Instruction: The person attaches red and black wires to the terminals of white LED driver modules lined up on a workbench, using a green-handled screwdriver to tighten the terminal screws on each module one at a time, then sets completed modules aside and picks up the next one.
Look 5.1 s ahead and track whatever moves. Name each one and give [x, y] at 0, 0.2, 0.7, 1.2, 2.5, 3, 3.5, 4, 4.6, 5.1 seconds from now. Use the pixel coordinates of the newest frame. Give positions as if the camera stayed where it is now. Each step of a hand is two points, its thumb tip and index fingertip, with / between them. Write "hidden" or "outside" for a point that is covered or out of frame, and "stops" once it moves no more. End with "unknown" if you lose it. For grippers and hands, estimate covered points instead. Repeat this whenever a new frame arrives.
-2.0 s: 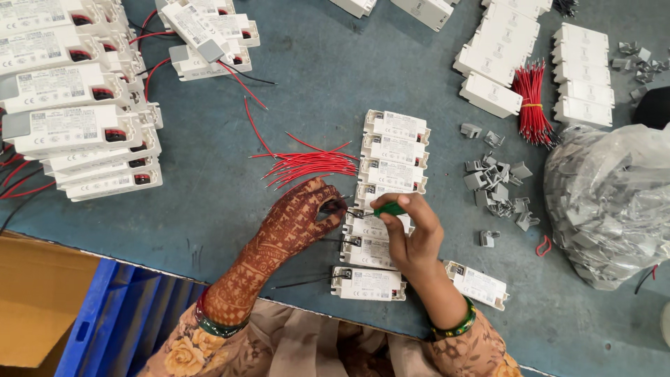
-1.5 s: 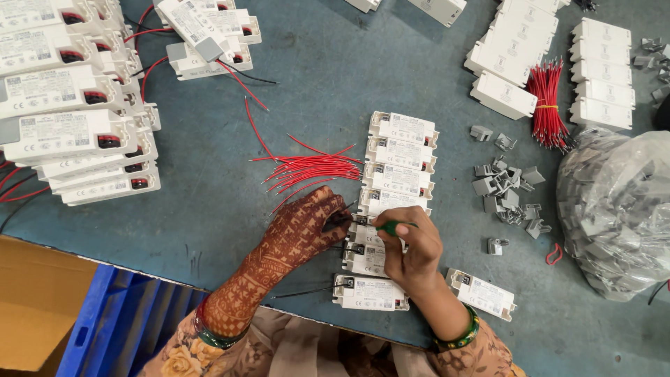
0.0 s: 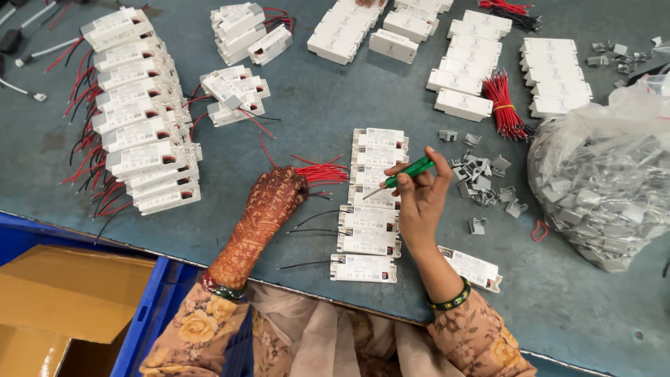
green-handled screwdriver: [403, 176] [405, 176] [410, 174] [393, 170] [384, 187] [383, 187] [384, 188] [390, 183] [398, 158] [392, 162]
short black wire: hidden hidden hidden hidden [347, 180] [346, 173] [349, 176] [352, 179] [333, 186] [333, 186]
left hand: [302, 198]/[300, 188] [302, 198]/[300, 185] [311, 196]/[312, 183] [357, 179]/[355, 159] [358, 207]/[356, 189] [359, 201]/[356, 178] [362, 206]/[360, 190] [364, 204]/[361, 193] [365, 178]/[364, 171] [366, 178]/[365, 170]
right hand: [400, 175]/[426, 150] [402, 174]/[427, 151] [408, 174]/[434, 149] [391, 170]/[408, 149] [387, 191]/[391, 173] [386, 190]/[389, 176] [383, 191]/[388, 180] [387, 188]/[398, 175] [397, 161]/[410, 143] [392, 165]/[399, 148]

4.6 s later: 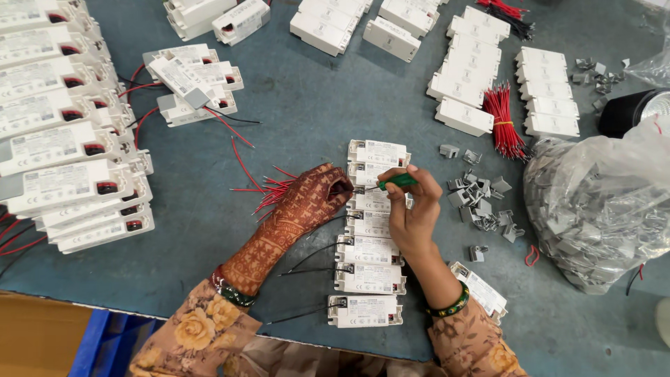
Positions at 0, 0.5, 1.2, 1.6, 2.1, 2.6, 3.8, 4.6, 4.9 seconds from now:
green-handled screwdriver: [394, 182] [387, 187] [368, 191] [393, 181] [490, 117] [558, 83] [414, 175] [418, 178] [406, 181]
red wire bundle with yellow band: [504, 123] [504, 123] [504, 123] [504, 123] [489, 103] [533, 84] [406, 165] [406, 166] [396, 168]
black wire bundle: hidden hidden hidden hidden hidden hidden [391, 162] [388, 171] [374, 173]
left hand: [348, 195]/[346, 186] [349, 196]/[347, 186] [337, 190]/[342, 187] [337, 183]/[340, 166] [327, 147]/[321, 136] [332, 147]/[328, 136] [359, 186]/[359, 171] [368, 197]/[362, 174] [368, 194]/[367, 179]
right hand: [389, 183]/[411, 169] [383, 188]/[399, 176] [368, 197]/[374, 184] [386, 183]/[419, 164] [472, 135]/[496, 121] [528, 71]/[525, 88] [395, 164]/[391, 152] [399, 167]/[393, 162] [379, 173]/[386, 160]

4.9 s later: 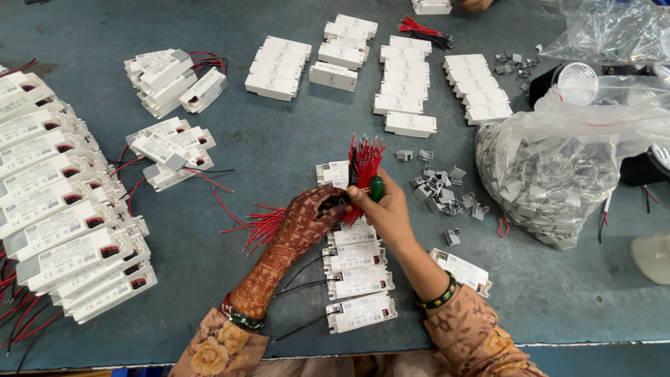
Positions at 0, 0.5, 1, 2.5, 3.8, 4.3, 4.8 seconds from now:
green-handled screwdriver: [376, 188] [379, 182] [383, 180] [432, 162] [379, 181] [373, 187] [381, 181]
red wire bundle with yellow band: [362, 179] [364, 180] [364, 182] [408, 167] [362, 192] [355, 192] [362, 190]
black wire bundle: [348, 188] [348, 192] [343, 209] [325, 186] [335, 208] [331, 205] [328, 198]
green rubber band: hidden [343, 200] [344, 205] hidden [327, 216] [323, 213] [321, 204]
left hand: [347, 208]/[343, 195] [336, 208]/[335, 199] [344, 212]/[345, 210] [331, 198]/[336, 204] [350, 214]/[345, 200] [344, 212]/[340, 199] [342, 207]/[340, 201]
right hand: [350, 187]/[355, 175] [358, 180]/[358, 185] [366, 176]/[364, 186] [432, 154]/[394, 155] [372, 180]/[359, 195] [357, 188]/[353, 197] [367, 183]/[361, 196]

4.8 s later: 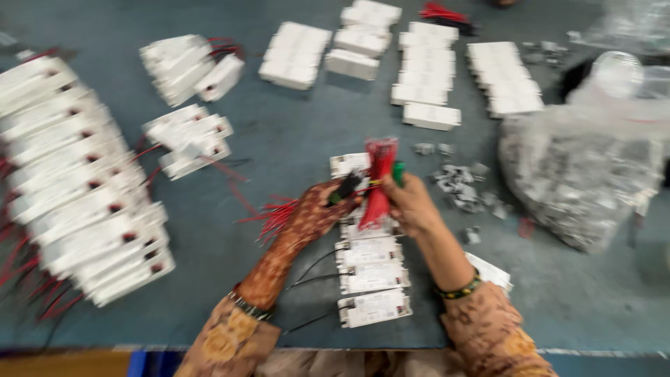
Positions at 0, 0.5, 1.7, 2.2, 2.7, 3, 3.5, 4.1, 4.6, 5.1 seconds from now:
green-handled screwdriver: [398, 174] [409, 167] [423, 158] [419, 134] [341, 104] [450, 197] [453, 212] [438, 204] [437, 205] [438, 212]
red wire bundle with yellow band: [378, 182] [387, 175] [399, 168] [399, 143] [291, 147] stops
black wire bundle: [343, 190] [352, 182] [357, 190] [261, 140] [253, 135] [285, 173] [252, 242] [260, 208] [246, 198] [248, 193]
green rubber band: [336, 196] [338, 192] [343, 200] [249, 155] [239, 151] [270, 179] [241, 255] [238, 230] [237, 210] [242, 210]
bunch of loose red wires: [276, 218] [276, 218] [276, 218] [276, 218] [276, 218] [276, 218] [276, 218] [298, 204] [282, 177] [282, 177]
left hand: [357, 199]/[355, 193] [366, 190]/[361, 187] [364, 206]/[376, 194] [276, 139]/[276, 138] [261, 138]/[245, 124] [294, 184]/[284, 163] [255, 251]/[243, 231] [265, 215]/[259, 197] [265, 207]/[256, 190] [263, 199]/[256, 184]
right hand: [383, 175]/[377, 188] [398, 165]/[387, 180] [412, 154]/[390, 162] [396, 135]/[389, 140] [317, 106]/[319, 92] [497, 163]/[434, 162] [497, 177]/[440, 182] [477, 168]/[426, 175] [475, 169]/[423, 175] [453, 173]/[419, 185]

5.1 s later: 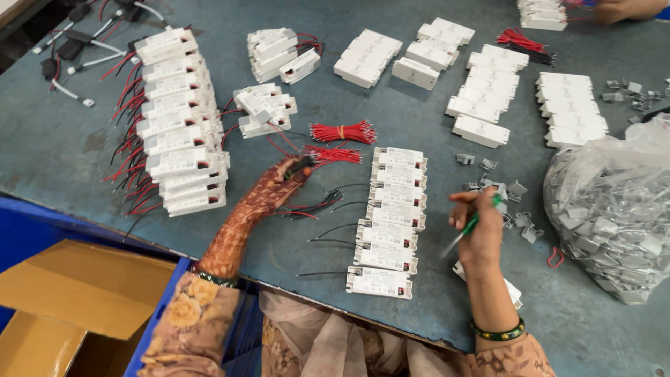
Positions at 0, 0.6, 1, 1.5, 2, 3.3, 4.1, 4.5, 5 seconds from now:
green-handled screwdriver: [468, 226] [408, 231] [407, 231] [381, 249] [399, 239] [437, 222] [469, 222] [487, 223] [492, 220]
black wire bundle: [297, 167] [418, 194] [412, 196] [380, 217] [377, 212] [351, 192] [309, 195] [314, 193] [314, 193]
green rubber band: [288, 172] [411, 203] [406, 199] [372, 211] [356, 183] [252, 176] stops
left hand: [307, 174]/[306, 162] [402, 202]/[402, 187] [383, 207]/[396, 193] [364, 222]/[353, 199] [348, 186]/[337, 165] [344, 173]/[352, 166] [301, 187]/[299, 168] [357, 319]/[366, 236] [382, 305]/[414, 224]
right hand: [491, 190]/[455, 197] [388, 228]/[394, 215] [390, 225]/[383, 223] [368, 244]/[378, 244] [382, 237]/[384, 238] [425, 219]/[405, 213] [509, 210]/[456, 209] [538, 206]/[479, 218] [543, 203]/[489, 210]

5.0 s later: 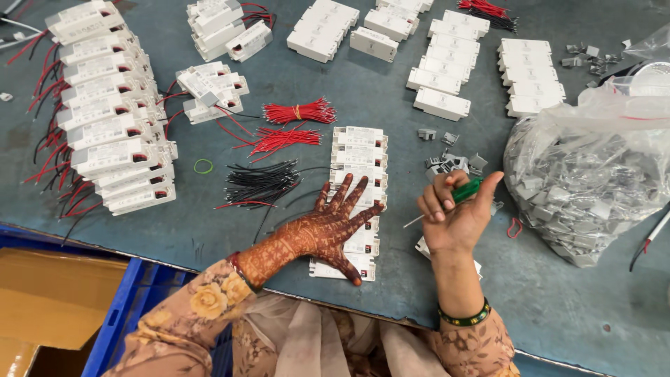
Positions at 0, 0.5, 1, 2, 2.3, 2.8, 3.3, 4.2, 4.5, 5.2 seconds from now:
green-handled screwdriver: [455, 196] [459, 195] [452, 196] [399, 111] [400, 112] [388, 120] [383, 125] [377, 132] [382, 126] [384, 121]
short black wire: hidden hidden hidden [323, 172] [318, 170] [344, 154] [343, 155] [345, 157] [330, 153] hidden
left hand: [353, 287]/[381, 204] [275, 172]/[271, 159] [278, 168]/[278, 164] [307, 162]/[309, 157] [292, 161]/[293, 156] [342, 156]/[344, 148] [340, 162]/[339, 151] [344, 164]/[344, 154] [327, 142]/[333, 135] [297, 162]/[296, 151]
right hand: [504, 174]/[452, 185] [499, 175]/[462, 192] [491, 173]/[455, 193] [425, 81]/[397, 111] [426, 83]/[398, 113] [412, 95]/[385, 121] [402, 104]/[379, 128] [389, 114]/[373, 140] [403, 104]/[379, 130] [411, 96]/[381, 122]

